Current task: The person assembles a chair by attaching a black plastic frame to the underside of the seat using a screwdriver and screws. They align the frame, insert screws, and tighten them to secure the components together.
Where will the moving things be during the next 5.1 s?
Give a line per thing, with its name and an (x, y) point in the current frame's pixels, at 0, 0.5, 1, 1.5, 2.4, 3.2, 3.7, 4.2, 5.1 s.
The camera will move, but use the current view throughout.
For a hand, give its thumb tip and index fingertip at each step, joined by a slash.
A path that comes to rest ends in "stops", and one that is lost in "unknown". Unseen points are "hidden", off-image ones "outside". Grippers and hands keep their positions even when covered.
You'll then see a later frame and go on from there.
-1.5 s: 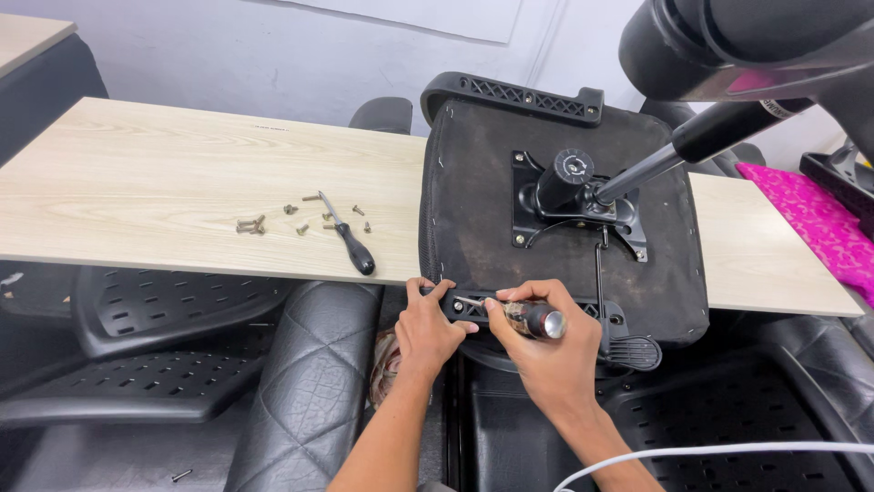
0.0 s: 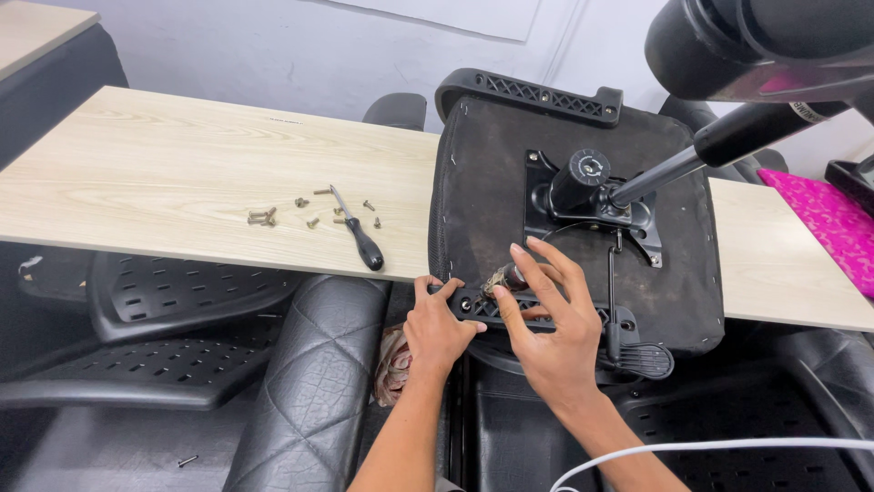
screwdriver with patterned handle and metal cap: (508, 279) (506, 276) (506, 281) (508, 284) (505, 288) (512, 286) (511, 280) (491, 285) (486, 281)
black plastic lattice armrest frame: (533, 314) (534, 313) (533, 315) (534, 312) (531, 318) (523, 348) (520, 352) (541, 316) (539, 301)
left hand: (484, 329)/(459, 284) (484, 329)/(458, 284) (485, 328)/(459, 284) (475, 309)/(459, 309) (469, 313)/(465, 300) (463, 312)/(463, 291) (470, 342)/(460, 284) (469, 319)/(450, 281) (470, 310)/(449, 277)
right hand: (495, 297)/(513, 252) (499, 297)/(518, 255) (494, 294)/(515, 264) (489, 287)/(514, 263) (486, 295)/(510, 266) (492, 293)/(521, 262) (489, 288)/(516, 256) (474, 298)/(491, 273) (480, 307)/(490, 259)

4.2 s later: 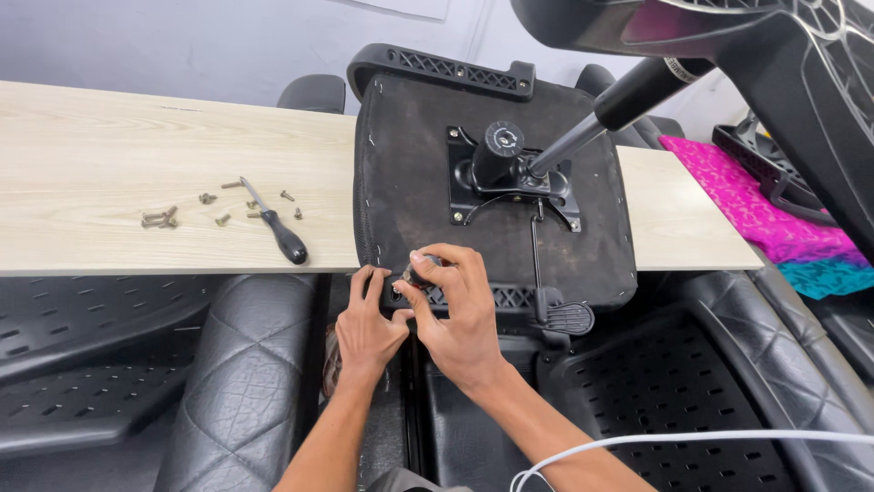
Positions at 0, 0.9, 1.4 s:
right hand: (402, 287)/(415, 260) (410, 295)/(412, 246) (397, 287)/(395, 252)

